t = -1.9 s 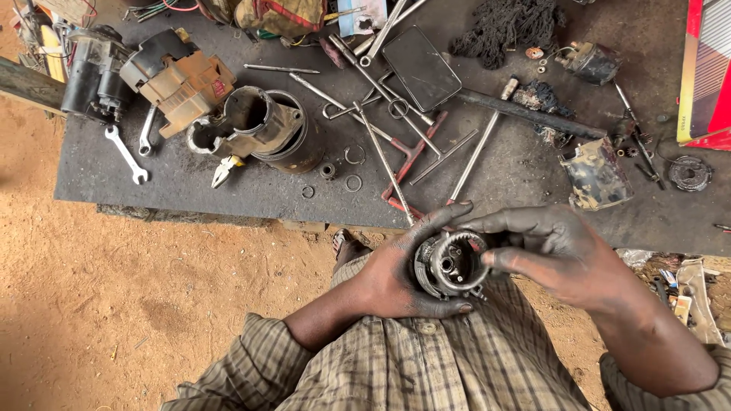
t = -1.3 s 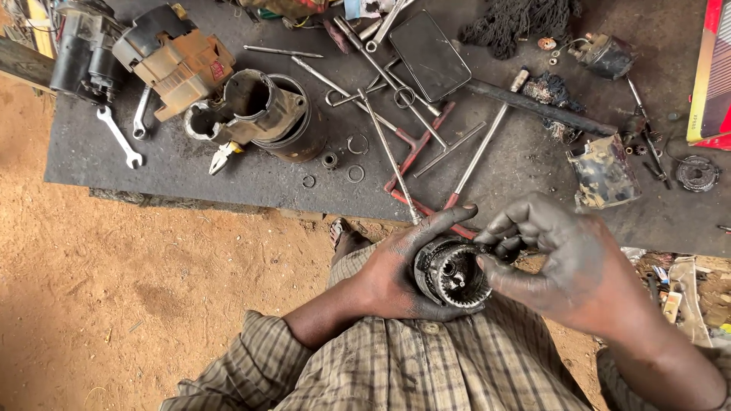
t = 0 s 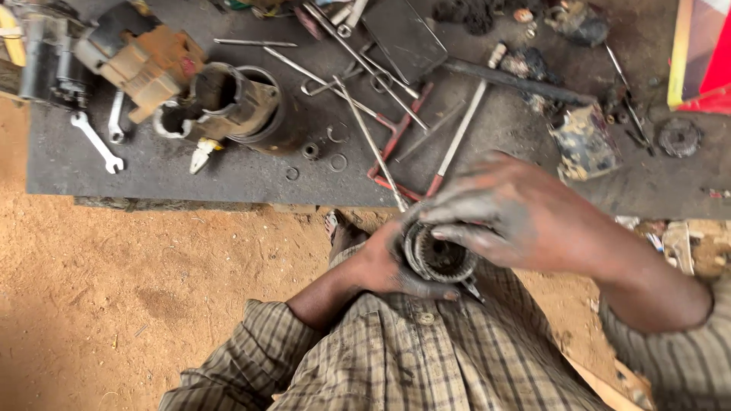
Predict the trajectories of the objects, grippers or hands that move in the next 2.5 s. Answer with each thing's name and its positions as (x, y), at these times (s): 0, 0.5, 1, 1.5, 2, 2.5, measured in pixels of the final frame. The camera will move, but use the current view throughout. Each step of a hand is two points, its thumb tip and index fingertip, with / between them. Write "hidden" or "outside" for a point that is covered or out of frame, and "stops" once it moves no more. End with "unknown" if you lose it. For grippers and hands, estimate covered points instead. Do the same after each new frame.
round starter motor gear housing: (437, 253) (426, 258) (443, 295) (454, 294) (461, 255) (452, 244)
internally toothed ring gear: (443, 251) (429, 256) (456, 304) (464, 300) (459, 263) (456, 237)
left hand: (444, 300)/(457, 212) (431, 301)/(452, 236) (429, 333)/(475, 250) (439, 338)/(486, 272) (459, 292)/(475, 227) (443, 244)/(460, 214)
right hand: (446, 238)/(426, 216) (425, 250)/(409, 234) (475, 292)/(453, 271) (490, 304)/(457, 282) (468, 289)/(459, 239) (483, 257)/(479, 192)

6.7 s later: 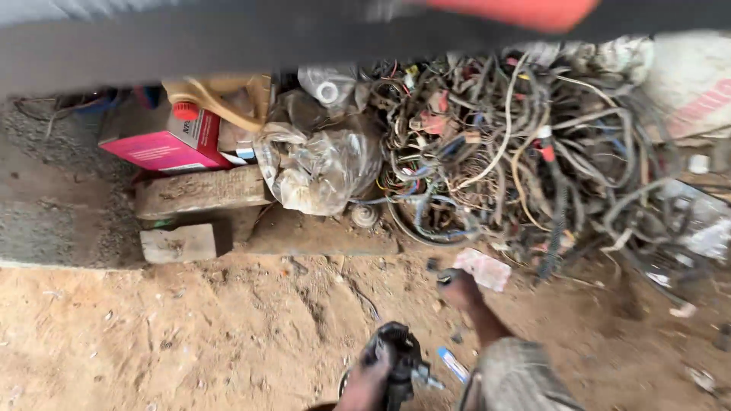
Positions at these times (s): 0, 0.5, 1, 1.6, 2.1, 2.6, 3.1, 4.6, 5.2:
round starter motor gear housing: (392, 360) (413, 263) (434, 168) outside outside outside outside outside (592, 20)
internally toothed ring gear: hidden hidden hidden outside outside outside outside outside (593, 18)
right hand: (434, 286)/(434, 278) (417, 216)/(424, 207) (493, 91)/(494, 71) (591, 1)/outside outside outside outside outside (632, 89)/(639, 90)

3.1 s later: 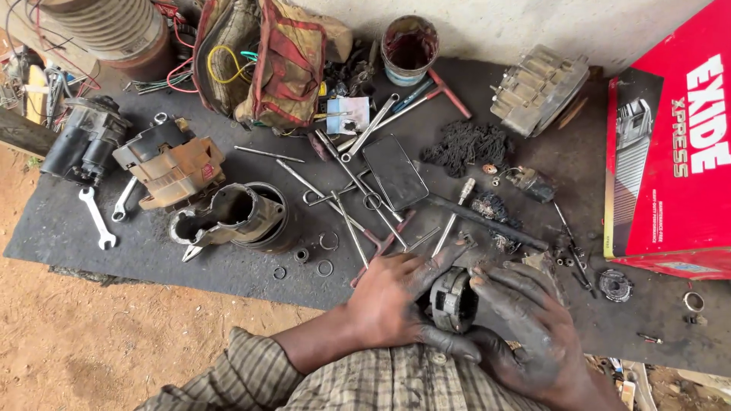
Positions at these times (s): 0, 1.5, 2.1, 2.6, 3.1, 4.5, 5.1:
round starter motor gear housing: (445, 300) (421, 277) (419, 295) (417, 292) (420, 293) (431, 281) (428, 281)
internally toothed ring gear: (457, 300) (423, 275) (421, 293) (421, 291) (423, 293) (433, 279) (432, 281)
left hand: (457, 361)/(450, 249) (440, 324)/(436, 266) (424, 333)/(425, 269) (427, 341)/(441, 271) (431, 347)/(449, 276) (433, 328)/(447, 256) (436, 328)/(451, 266)
right hand: (479, 336)/(483, 284) (590, 194)/(563, 191) (568, 249)/(580, 246) (438, 307)/(429, 291) (451, 313)/(423, 290) (556, 247)/(559, 235) (460, 316)/(443, 301)

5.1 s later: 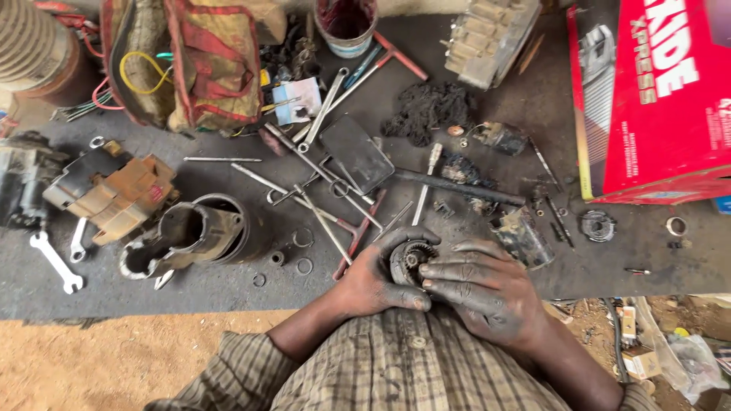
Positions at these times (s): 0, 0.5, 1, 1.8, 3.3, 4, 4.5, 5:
round starter motor gear housing: (411, 264) (402, 264) (415, 269) (400, 255) (329, 264) (284, 281) (240, 286) (281, 262)
internally toothed ring gear: (416, 263) (406, 262) (421, 267) (401, 253) (330, 262) (281, 277) (233, 281) (272, 255)
metal cylindrical motor casing: (523, 237) (523, 237) (523, 237) (508, 228) (480, 233) (535, 198) (554, 184) (484, 166)
small planet gear: hidden (415, 273) (427, 279) (412, 262) (340, 270) hidden hidden hidden
left hand: (427, 313)/(434, 242) (424, 314)/(426, 240) (438, 316)/(429, 245) (430, 290)/(410, 237) (351, 278)/(328, 231) (319, 307)/(294, 251) (244, 291)/(235, 253) (281, 271)/(274, 236)
right hand: (451, 293)/(429, 283) (438, 296)/(426, 280) (455, 279)/(433, 267) (487, 253)/(529, 213) (456, 252)/(457, 213) (527, 194)/(538, 176) (534, 208)/(566, 192) (464, 195)/(502, 185)

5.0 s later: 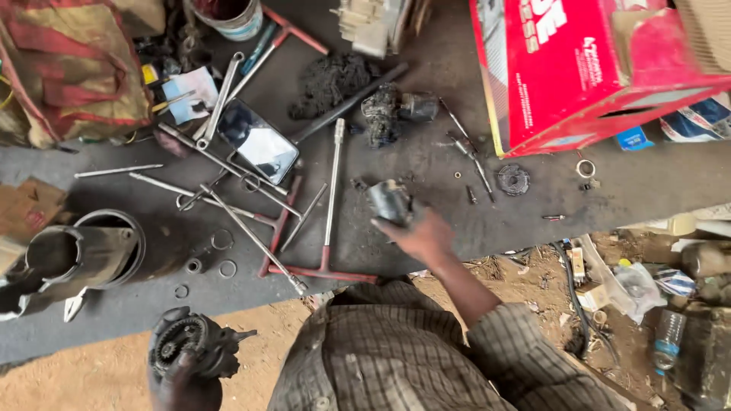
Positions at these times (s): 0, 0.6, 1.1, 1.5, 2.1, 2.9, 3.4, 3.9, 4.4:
round starter motor gear housing: (192, 345) (197, 347) (262, 331) (286, 335) (292, 337) (310, 334) (316, 346) stops
internally toothed ring gear: (180, 340) (185, 344) (238, 337) (283, 330) hidden hidden hidden hidden hidden
round black cover plate: (513, 179) (508, 168) (453, 194) (399, 239) (288, 332) (299, 338) (293, 355) (300, 353) (297, 359)
metal cylindrical motor casing: (391, 203) (405, 225) stops
left hand: (189, 357)/(184, 315) (195, 353)/(189, 313) (256, 323)/(270, 316) (306, 349)/(295, 306) (313, 372)/(300, 299) (327, 370)/(328, 315) (326, 386)/(329, 316) (324, 395)/(332, 330) (325, 394)/(335, 336)
right hand: (382, 229)/(418, 211) (493, 175)/(517, 162) (467, 191)/(462, 187) (388, 201)/(381, 188) (301, 367)/(263, 309) (324, 368)/(267, 324) (326, 388)/(257, 347) (334, 376)/(270, 337) (336, 378)/(262, 353)

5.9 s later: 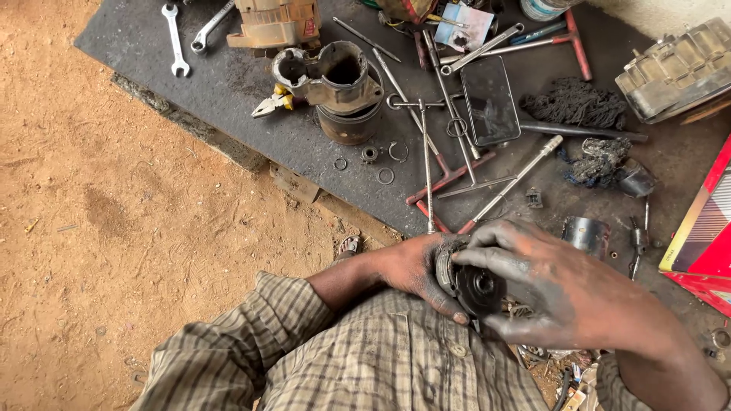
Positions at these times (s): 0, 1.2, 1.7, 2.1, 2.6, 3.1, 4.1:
round starter motor gear housing: (457, 274) (458, 274) (459, 274) (461, 280) (473, 279) (461, 260) (439, 231)
round black cover plate: (480, 288) (471, 278) (468, 272) (469, 277) (481, 269) (464, 253) (436, 222)
metal cylindrical motor casing: (586, 237) (586, 237) (586, 237) (586, 237) (586, 237) (586, 237) (607, 247)
left hand: (455, 322)/(489, 274) (451, 313)/(485, 269) (453, 310)/(487, 251) (454, 318)/(482, 283) (463, 325)/(483, 278) (472, 310)/(484, 262) (465, 257)/(451, 222)
right hand: (492, 328)/(469, 248) (494, 314)/(446, 250) (484, 312)/(443, 258) (503, 305)/(457, 283) (429, 294)/(426, 230) (693, 186)/(679, 175) (577, 245)/(618, 217)

